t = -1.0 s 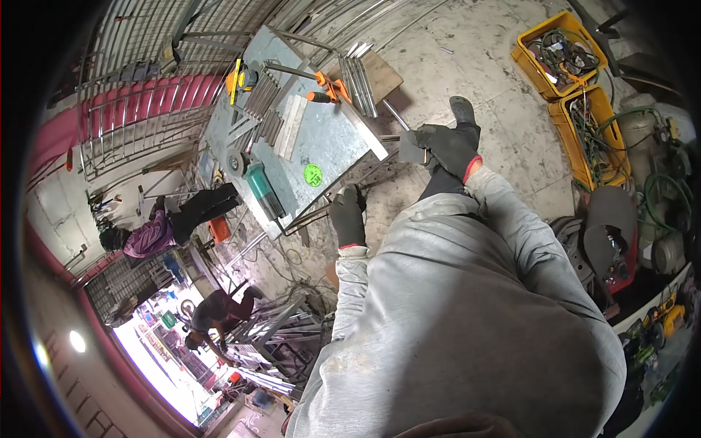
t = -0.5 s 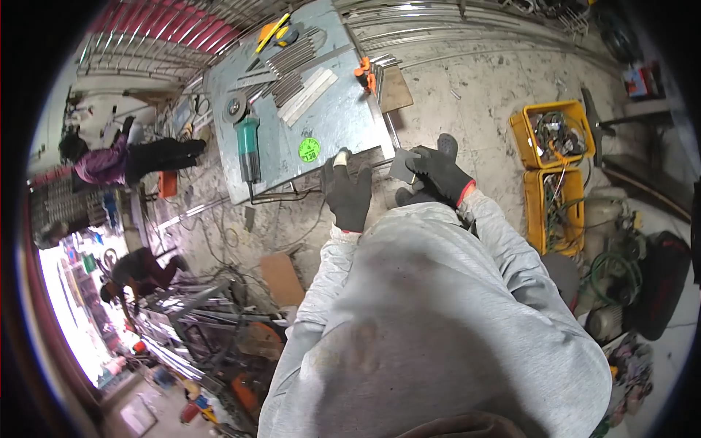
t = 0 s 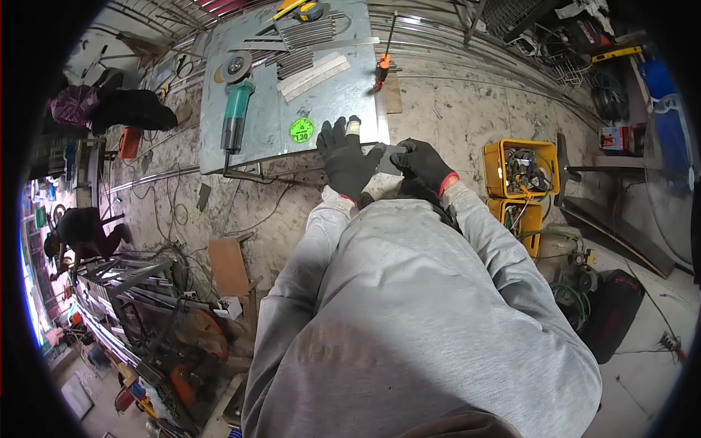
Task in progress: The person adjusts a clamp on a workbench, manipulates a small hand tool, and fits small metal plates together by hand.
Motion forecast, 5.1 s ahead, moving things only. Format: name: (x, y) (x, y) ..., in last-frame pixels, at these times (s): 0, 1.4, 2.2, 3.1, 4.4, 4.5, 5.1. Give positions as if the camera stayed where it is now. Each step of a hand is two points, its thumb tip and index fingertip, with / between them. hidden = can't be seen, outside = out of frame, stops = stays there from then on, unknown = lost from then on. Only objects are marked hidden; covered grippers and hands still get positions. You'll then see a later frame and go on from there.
small gray square plate: (391, 160) (385, 111) (388, 166) (380, 108) (386, 133) (384, 122) (387, 128)
left hand: (379, 148)/(354, 118) (375, 99)/(352, 81) (381, 152)/(360, 123) (375, 93)/(351, 72) (377, 117)/(355, 91) (376, 107)/(354, 83) (379, 116)/(369, 113)
right hand: (393, 158)/(393, 157) (392, 117)/(393, 112) (392, 154)/(396, 157) (381, 99)/(384, 102) (388, 118)/(389, 121) (386, 108)/(387, 111) (388, 117)/(390, 121)

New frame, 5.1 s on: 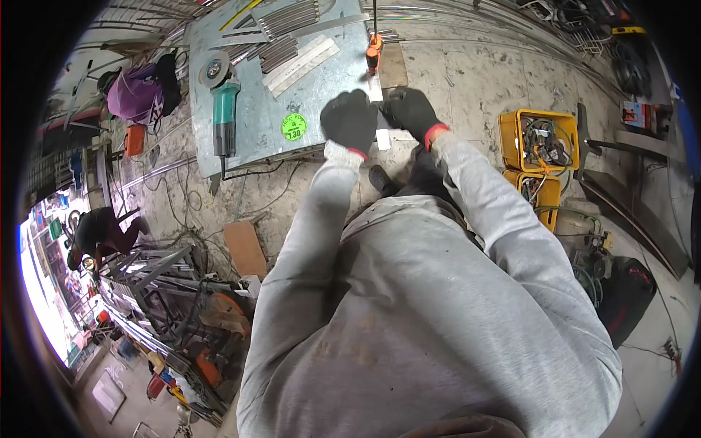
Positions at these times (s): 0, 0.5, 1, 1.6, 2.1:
small gray square plate: (386, 116) (392, 159) (389, 140) (380, 93) (391, 166)
left hand: (374, 106)/(363, 104) (375, 151)/(362, 153) (380, 126)/(369, 130) (368, 75)/(359, 77) (379, 150)/(372, 150)
right hand: (385, 104)/(388, 108) (393, 150)/(394, 153) (391, 125)/(390, 126) (376, 79)/(385, 84) (392, 148)/(396, 153)

